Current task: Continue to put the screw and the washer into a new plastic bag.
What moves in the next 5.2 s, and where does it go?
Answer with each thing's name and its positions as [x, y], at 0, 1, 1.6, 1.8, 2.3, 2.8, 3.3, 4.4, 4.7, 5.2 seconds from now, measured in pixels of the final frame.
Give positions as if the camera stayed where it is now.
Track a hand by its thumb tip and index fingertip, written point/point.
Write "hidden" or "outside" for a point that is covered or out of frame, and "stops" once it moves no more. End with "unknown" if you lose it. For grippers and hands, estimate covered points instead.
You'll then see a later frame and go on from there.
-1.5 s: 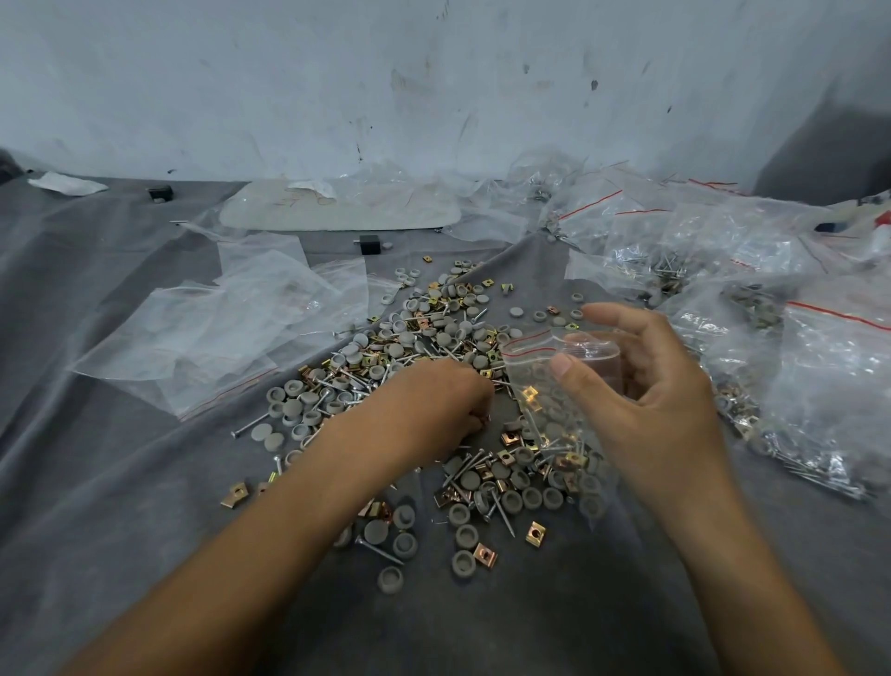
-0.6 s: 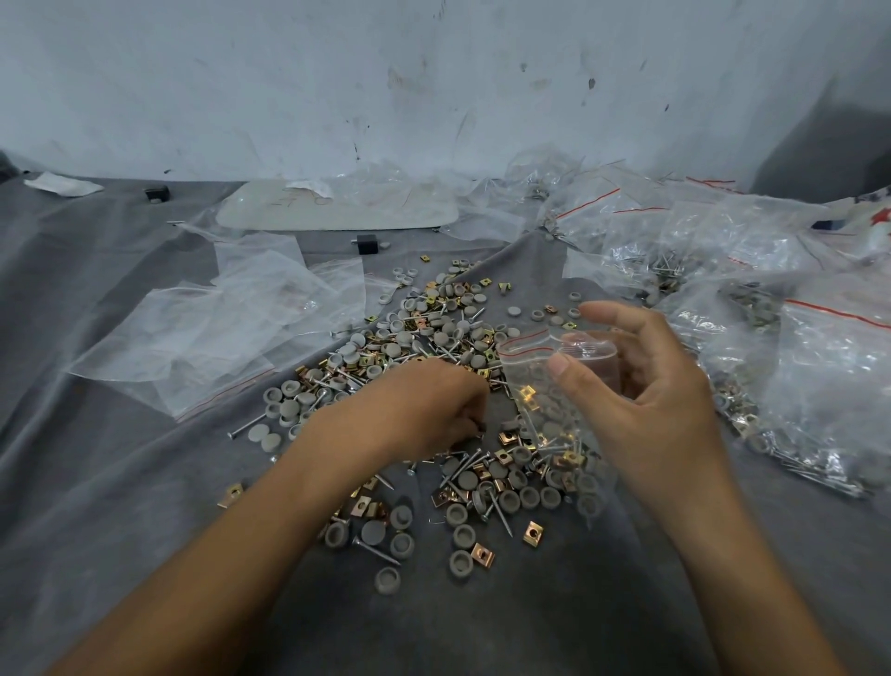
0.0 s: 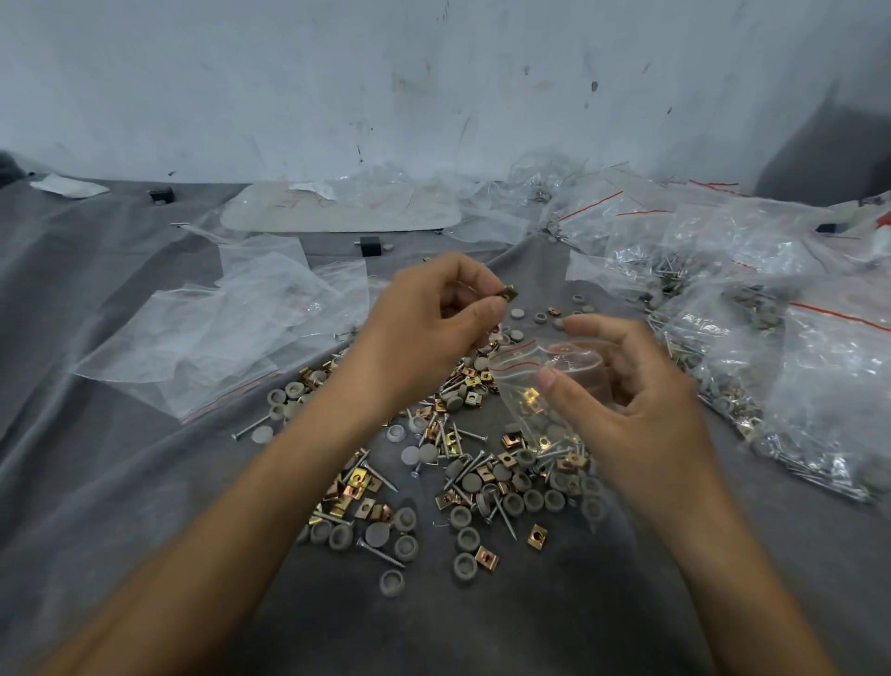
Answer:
clear zip bag with red stripe and hardware: [557, 415] [560, 416] [563, 414] [563, 413] [563, 414] [563, 413] [560, 416] [576, 420] [578, 421] [582, 425]
left hand: [498, 308]/[496, 302] [473, 357]/[484, 359] [480, 389]/[474, 381] [475, 362]/[467, 375] [491, 376]/[491, 384] [474, 376]/[471, 376] [523, 313]/[514, 322] [543, 360]/[561, 334] [565, 349]/[571, 331] [568, 344]/[572, 342]
right hand: [540, 378]/[562, 330] [553, 368]/[578, 319] [555, 364]/[581, 318] [558, 365]/[584, 318] [559, 365]/[583, 316] [556, 367]/[580, 322] [552, 369]/[577, 316] [605, 351]/[600, 306] [614, 344]/[597, 311] [624, 334]/[595, 307]

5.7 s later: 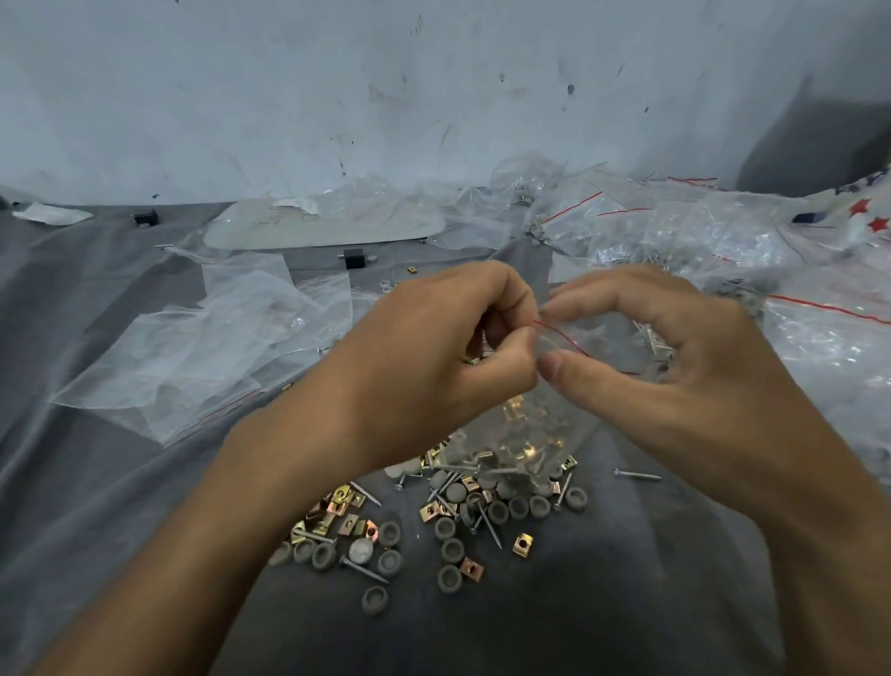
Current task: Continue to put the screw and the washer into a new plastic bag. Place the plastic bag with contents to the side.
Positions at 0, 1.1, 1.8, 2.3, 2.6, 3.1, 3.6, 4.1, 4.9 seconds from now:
clear zip bag with red stripe and hardware: [540, 411] [521, 353] [482, 383] [472, 402] [472, 410] [468, 416] [468, 418] [476, 416] [530, 350]
left hand: [539, 344]/[536, 348] [457, 281]/[451, 295] [471, 316]/[477, 293] [503, 341]/[500, 339] [501, 355]/[500, 350] [501, 362]/[495, 352] [501, 362]/[496, 360] [505, 352]/[507, 355] [395, 281]/[387, 295]
right hand: [542, 362]/[537, 327] [644, 317]/[643, 325] [538, 321]/[521, 324] [526, 340]/[519, 323] [522, 355]/[513, 339] [513, 364]/[503, 346] [510, 364]/[502, 356] [522, 354]/[514, 346] [620, 299]/[617, 308]

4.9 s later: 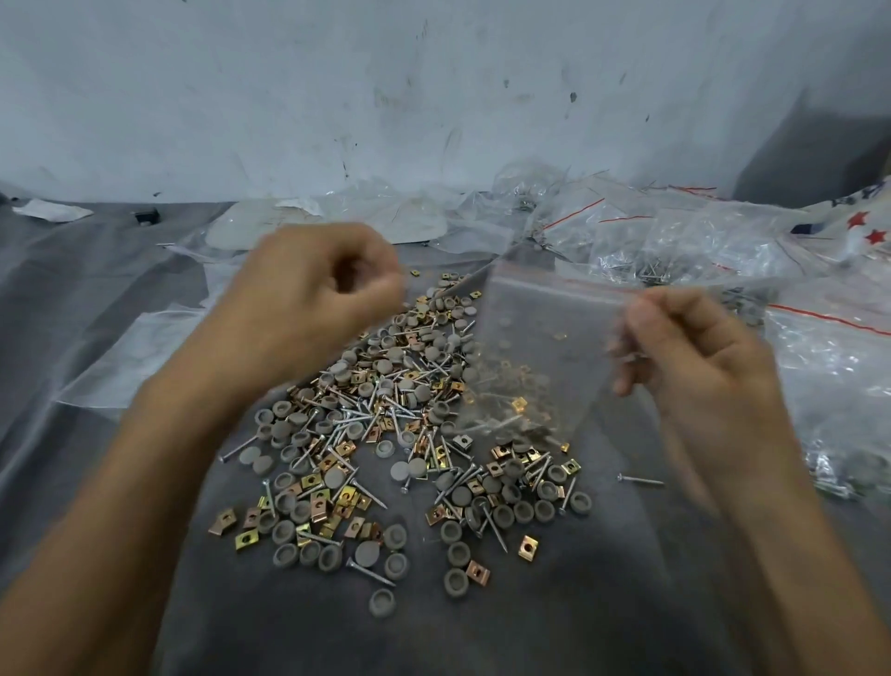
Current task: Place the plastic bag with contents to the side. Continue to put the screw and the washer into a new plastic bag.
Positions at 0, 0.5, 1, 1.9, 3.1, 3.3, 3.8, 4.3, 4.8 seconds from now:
clear zip bag with red stripe and hardware: [540, 355] [602, 385] [725, 361] hidden hidden hidden hidden hidden hidden
clear zip bag with pale seal: hidden hidden hidden [266, 327] [472, 303] [486, 313] [498, 360] [557, 431] [529, 358]
left hand: [408, 285]/[400, 299] [453, 283]/[459, 282] [436, 292]/[433, 282] [302, 349]/[286, 329] [380, 258]/[398, 265] [397, 280]/[388, 274] [533, 467]/[512, 255] [550, 372]/[541, 285] [536, 342]/[504, 339]
right hand: [630, 307]/[628, 315] [652, 325]/[647, 337] [771, 338]/[796, 311] [604, 348]/[593, 331] [556, 331]/[534, 315] [558, 326]/[581, 325] [531, 358]/[504, 353] [586, 311]/[533, 345] [498, 405]/[520, 289]

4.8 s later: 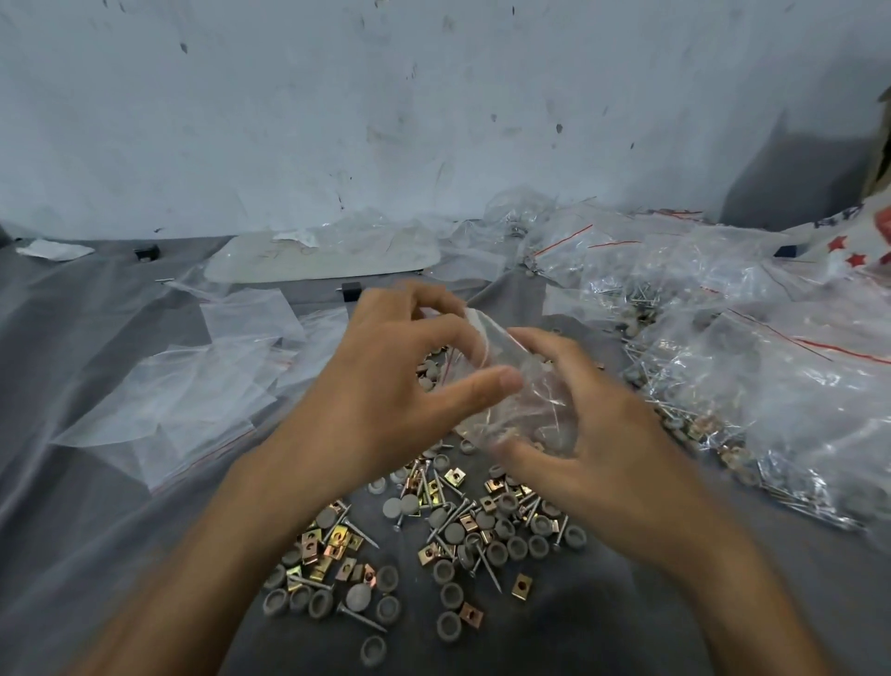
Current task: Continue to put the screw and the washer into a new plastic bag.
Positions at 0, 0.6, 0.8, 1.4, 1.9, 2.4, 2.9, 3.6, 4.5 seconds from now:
clear zip bag with pale seal: [512, 397] [512, 406] [521, 416] [550, 471] [554, 467] [539, 449] [549, 427] [529, 448] [530, 450]
left hand: [518, 383]/[488, 378] [501, 409]/[527, 350] [495, 443]/[524, 354] [499, 428]/[514, 422] [501, 430]/[541, 381] [485, 412]/[525, 377] [451, 367]/[462, 358] [428, 452]/[431, 440] [478, 400]/[487, 391]
right hand: [484, 444]/[502, 328] [482, 479]/[519, 303] [481, 472]/[495, 337] [518, 449]/[520, 328] [493, 470]/[502, 366] [495, 450]/[499, 341] [523, 429]/[531, 344] [493, 459]/[495, 380] [484, 463]/[488, 385]

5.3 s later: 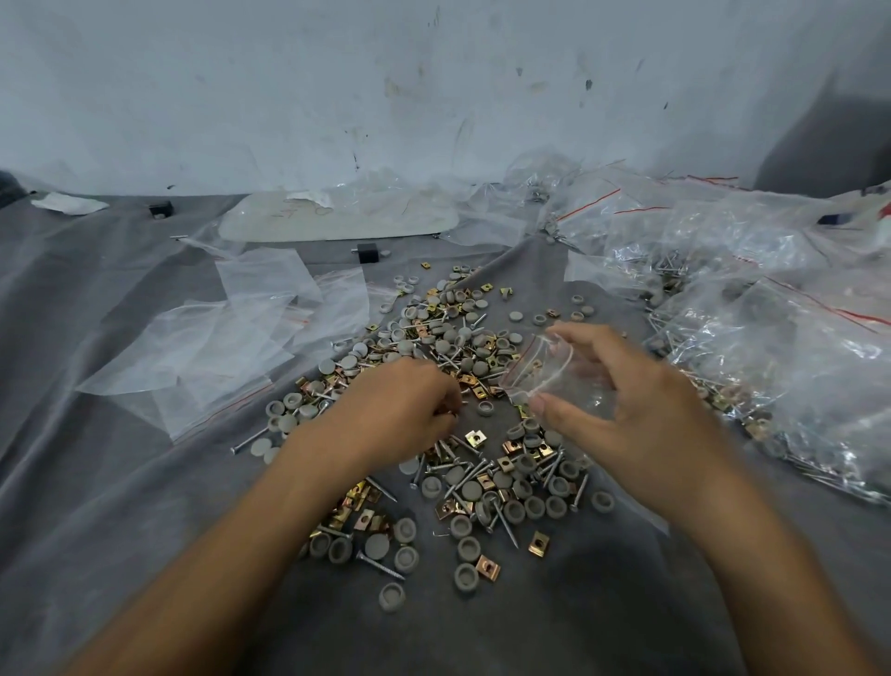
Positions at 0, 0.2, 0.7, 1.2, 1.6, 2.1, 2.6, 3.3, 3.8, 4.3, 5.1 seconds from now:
left hand: [461, 412]/[465, 399] [467, 399]/[458, 394] [504, 353]/[510, 351] [429, 356]/[433, 352] [439, 383]/[431, 377] [424, 368]/[413, 368] [429, 352]/[426, 349] [499, 346]/[499, 342] [480, 369]/[489, 368] [487, 397]/[484, 388] [516, 365]/[519, 364]
right hand: [531, 409]/[542, 334] [529, 411]/[538, 336] [521, 414]/[530, 342] [522, 412]/[531, 337] [525, 414]/[532, 338] [521, 414]/[529, 341] [515, 418]/[524, 342] [520, 412]/[525, 342] [535, 404]/[541, 331] [540, 403]/[544, 329] [534, 407]/[535, 336]

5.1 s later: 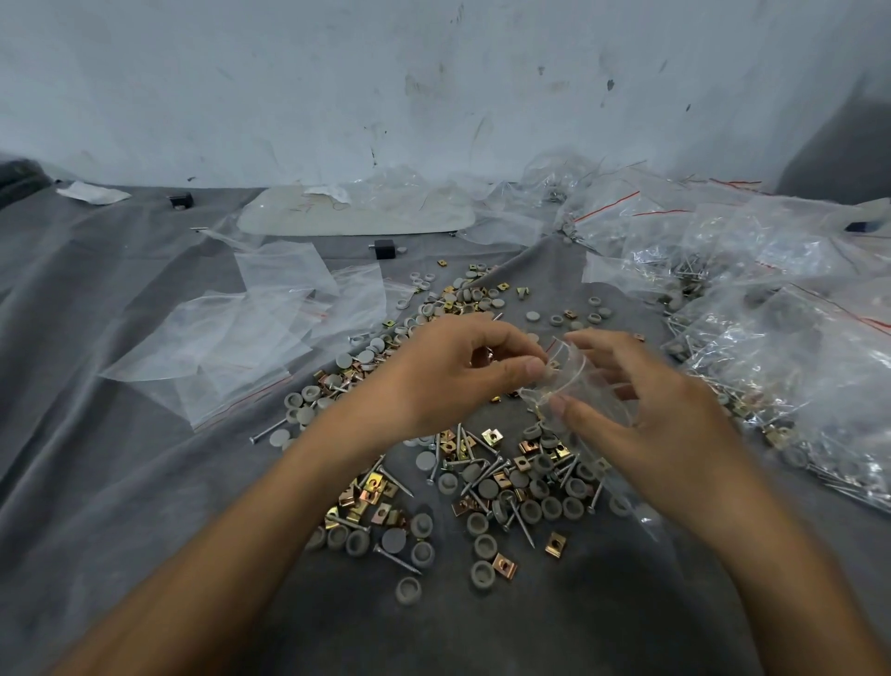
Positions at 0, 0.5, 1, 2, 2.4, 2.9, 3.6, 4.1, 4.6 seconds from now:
clear zip bag with pale seal: [585, 417] [588, 416] [588, 417] [587, 419] [589, 419] [592, 420] [567, 436] [561, 413] [596, 432]
square brass clip washers: hidden hidden hidden [530, 349] [544, 354] [548, 362] hidden hidden hidden
left hand: [538, 364]/[540, 363] [505, 431]/[512, 424] [494, 371]/[494, 369] [516, 347]/[525, 346] [544, 372]/[533, 336] [548, 391]/[537, 346] [482, 372]/[484, 380] [499, 412]/[509, 417] [516, 385]/[531, 379]
right hand: [555, 407]/[558, 336] [559, 407]/[563, 337] [554, 408]/[559, 337] [553, 409]/[556, 341] [553, 409]/[558, 340] [555, 411]/[556, 340] [559, 406]/[556, 349] [528, 437]/[527, 355] [550, 420]/[562, 345]

